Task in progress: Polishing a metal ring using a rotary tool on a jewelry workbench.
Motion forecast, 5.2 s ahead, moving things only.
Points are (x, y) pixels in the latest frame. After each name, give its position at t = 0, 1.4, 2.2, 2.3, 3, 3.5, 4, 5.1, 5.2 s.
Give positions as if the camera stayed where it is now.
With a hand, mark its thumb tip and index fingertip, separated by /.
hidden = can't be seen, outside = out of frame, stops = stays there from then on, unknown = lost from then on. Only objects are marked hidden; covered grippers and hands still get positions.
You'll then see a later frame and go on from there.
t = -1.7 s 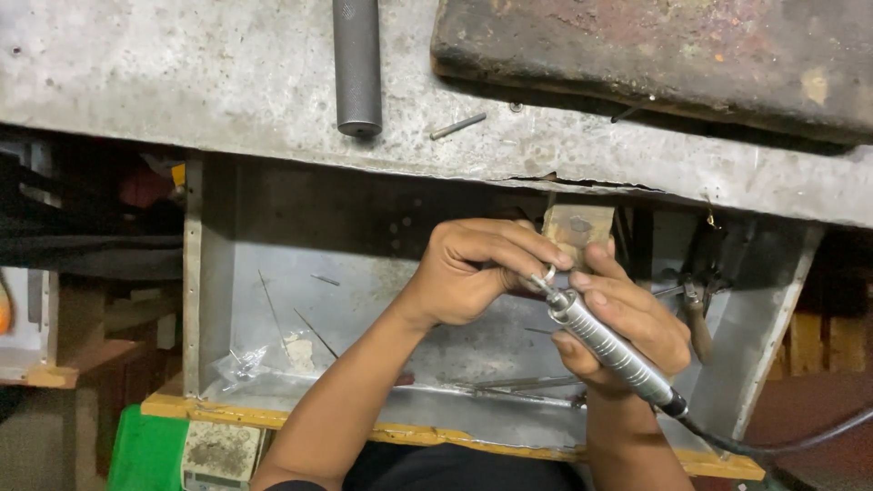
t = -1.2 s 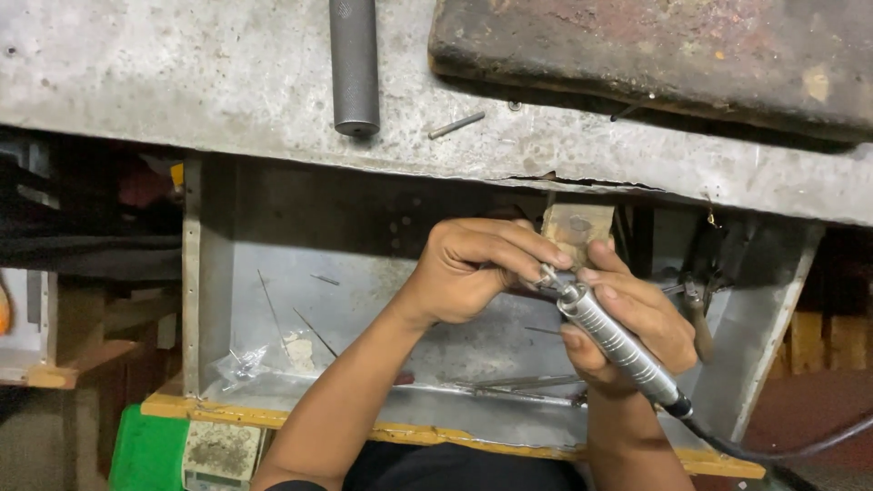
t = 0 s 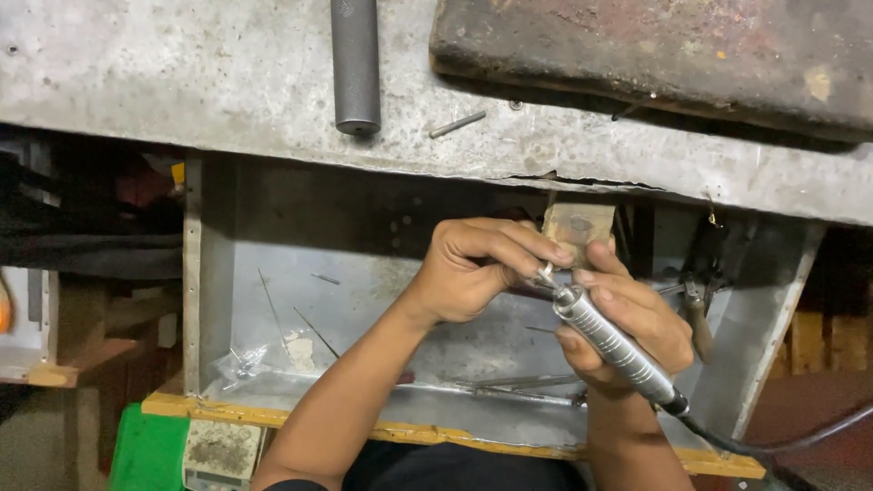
silver rotary tool handpiece: (615, 345) (624, 349) (631, 353) (630, 353) (615, 348) (613, 341) (632, 341) (618, 340) (612, 345)
left hand: (543, 280)/(541, 281) (548, 280)/(544, 287) (532, 259)/(547, 290) (530, 261)/(548, 291) (549, 279)/(543, 282) stops
right hand: (554, 329)/(588, 300) (559, 332)/(592, 301) (570, 341)/(598, 304) (567, 341)/(594, 305) (553, 338)/(584, 301) (552, 329)/(587, 298) (574, 335)/(612, 294) (556, 329)/(590, 297) (553, 331)/(585, 301)

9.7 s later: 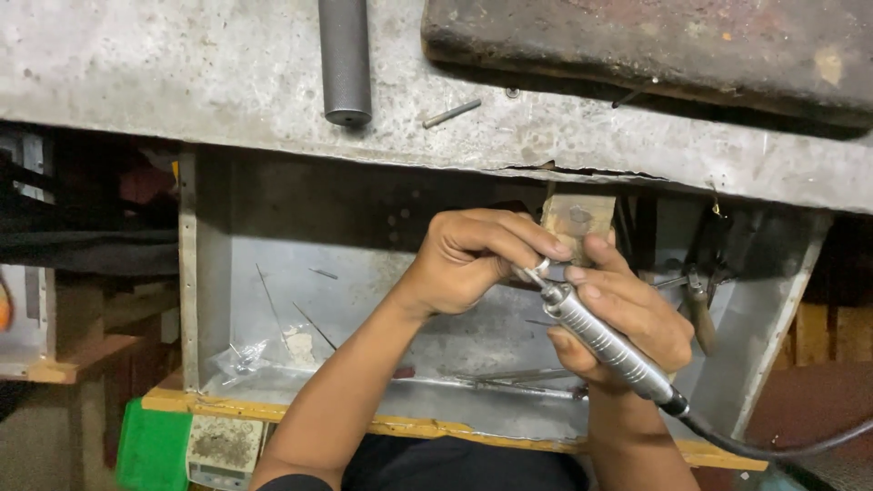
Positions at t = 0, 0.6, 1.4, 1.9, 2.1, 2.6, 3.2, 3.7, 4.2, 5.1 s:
silver rotary tool handpiece: (608, 344) (620, 346) (629, 339) (610, 341) (610, 339) (604, 334) (598, 338) (604, 339) (638, 341) (614, 343)
left hand: (540, 269)/(537, 275) (540, 282)/(539, 279) (545, 275)/(540, 283) (543, 274)/(541, 276) (545, 273)/(541, 273) (540, 274)/(535, 271) (541, 271)/(538, 271) (541, 269)/(539, 272) (545, 292)/(543, 276) (543, 276)/(540, 277)
right hand: (550, 326)/(585, 294) (553, 336)/(587, 299) (566, 331)/(598, 293) (550, 324)/(587, 293) (552, 322)/(587, 291) (543, 316)/(584, 287) (539, 321)/(579, 292) (546, 322)/(584, 288) (581, 335)/(616, 293) (558, 327)/(590, 293)

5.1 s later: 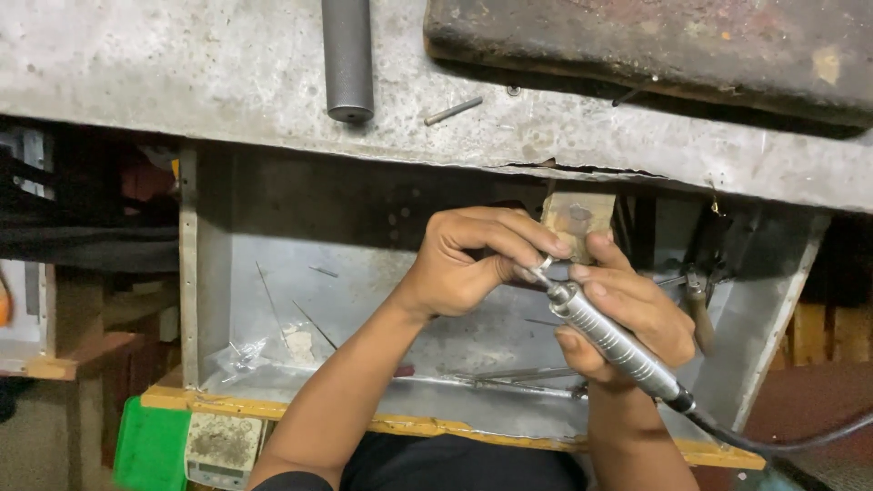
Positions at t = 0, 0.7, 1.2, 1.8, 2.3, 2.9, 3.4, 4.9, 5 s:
silver rotary tool handpiece: (614, 341) (639, 335) (629, 337) (658, 338) (626, 342) (626, 336) (620, 341) (618, 347) (614, 346)
left hand: (543, 273)/(540, 275) (542, 287)/(541, 271) (549, 276)/(541, 278) (534, 279)/(545, 254) (534, 274)/(545, 250) (537, 267)/(549, 254) (542, 269)/(552, 255) (539, 272)/(523, 221) (539, 272)/(523, 222)
right hand: (558, 326)/(590, 292) (584, 329)/(616, 285) (566, 328)/(599, 291) (617, 335)/(639, 285) (578, 331)/(604, 286) (574, 324)/(602, 280) (568, 324)/(595, 281) (564, 328)/(593, 286) (561, 327)/(590, 287)

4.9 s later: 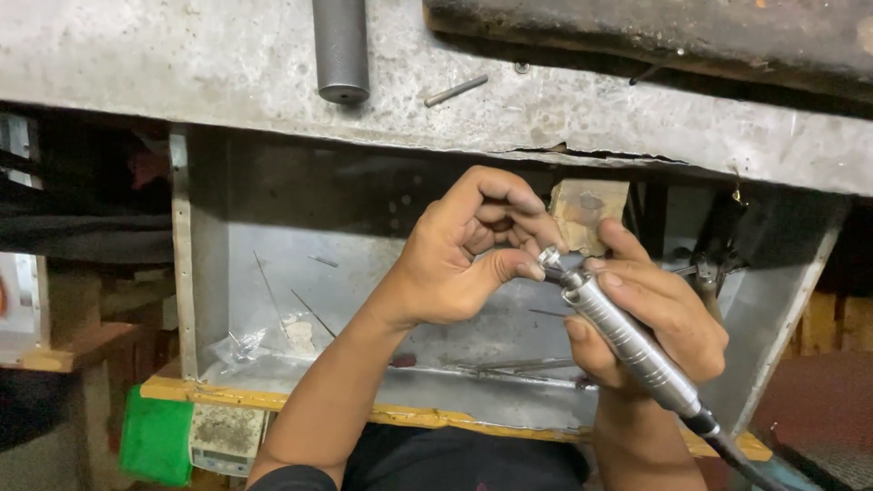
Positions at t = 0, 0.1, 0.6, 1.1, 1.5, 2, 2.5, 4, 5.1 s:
small silver ring: (548, 256) (548, 257) (548, 257) (541, 257) (539, 230) (530, 238) (547, 252) (548, 268) (545, 262)
silver rotary tool handpiece: (632, 345) (628, 344) (639, 343) (679, 346) (670, 344) (666, 342) (656, 344) (649, 338) (649, 345)
left hand: (548, 265)/(532, 211) (548, 265)/(532, 212) (547, 266)/(532, 214) (547, 263)/(563, 239) (546, 262)/(546, 244) (540, 255)/(517, 268) (553, 283)/(555, 240) (555, 287)/(564, 257) (546, 283)/(557, 250)
right hand: (574, 325)/(605, 280) (570, 323)/(602, 282) (584, 329)/(607, 283) (636, 343)/(656, 293) (631, 342)/(651, 292) (628, 338)/(647, 291) (614, 337)/(633, 288) (594, 322)/(616, 280) (592, 332)/(610, 288)

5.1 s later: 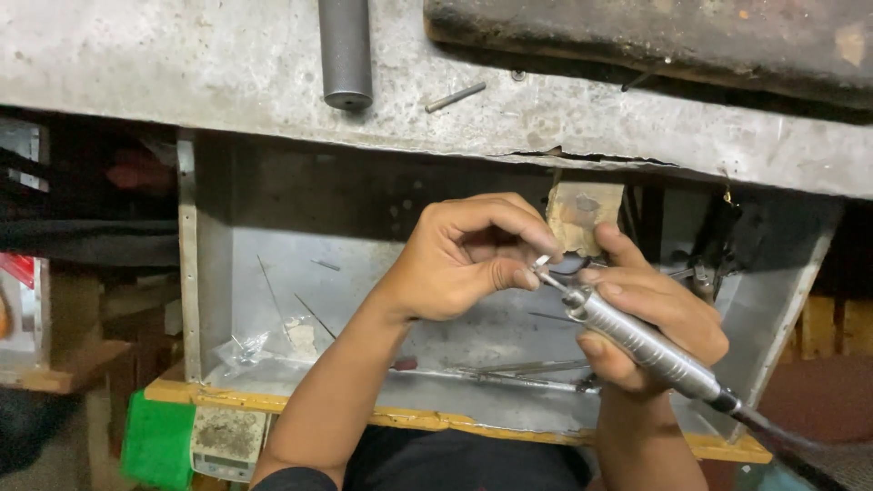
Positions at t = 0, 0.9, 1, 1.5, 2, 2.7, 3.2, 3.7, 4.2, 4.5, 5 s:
silver rotary tool handpiece: (642, 342) (629, 327) (620, 333) (621, 331) (624, 327) (637, 332) (625, 327) (616, 330) (635, 330) (631, 331) (623, 330)
left hand: (542, 282)/(552, 250) (533, 264)/(546, 240) (534, 264)/(547, 240) (533, 262)/(549, 239) (531, 259)/(548, 236) (533, 266)/(544, 236) (534, 262)/(549, 238) (529, 255)/(547, 233) (534, 268)/(548, 234) stops
right hand: (587, 330)/(605, 287) (579, 316)/(604, 275) (577, 315)/(601, 277) (574, 316)/(601, 277) (574, 315)/(601, 275) (593, 326)/(618, 279) (577, 317)/(603, 275) (572, 312)/(604, 273) (592, 323)/(620, 274) (588, 321)/(617, 278) (576, 318)/(607, 277)

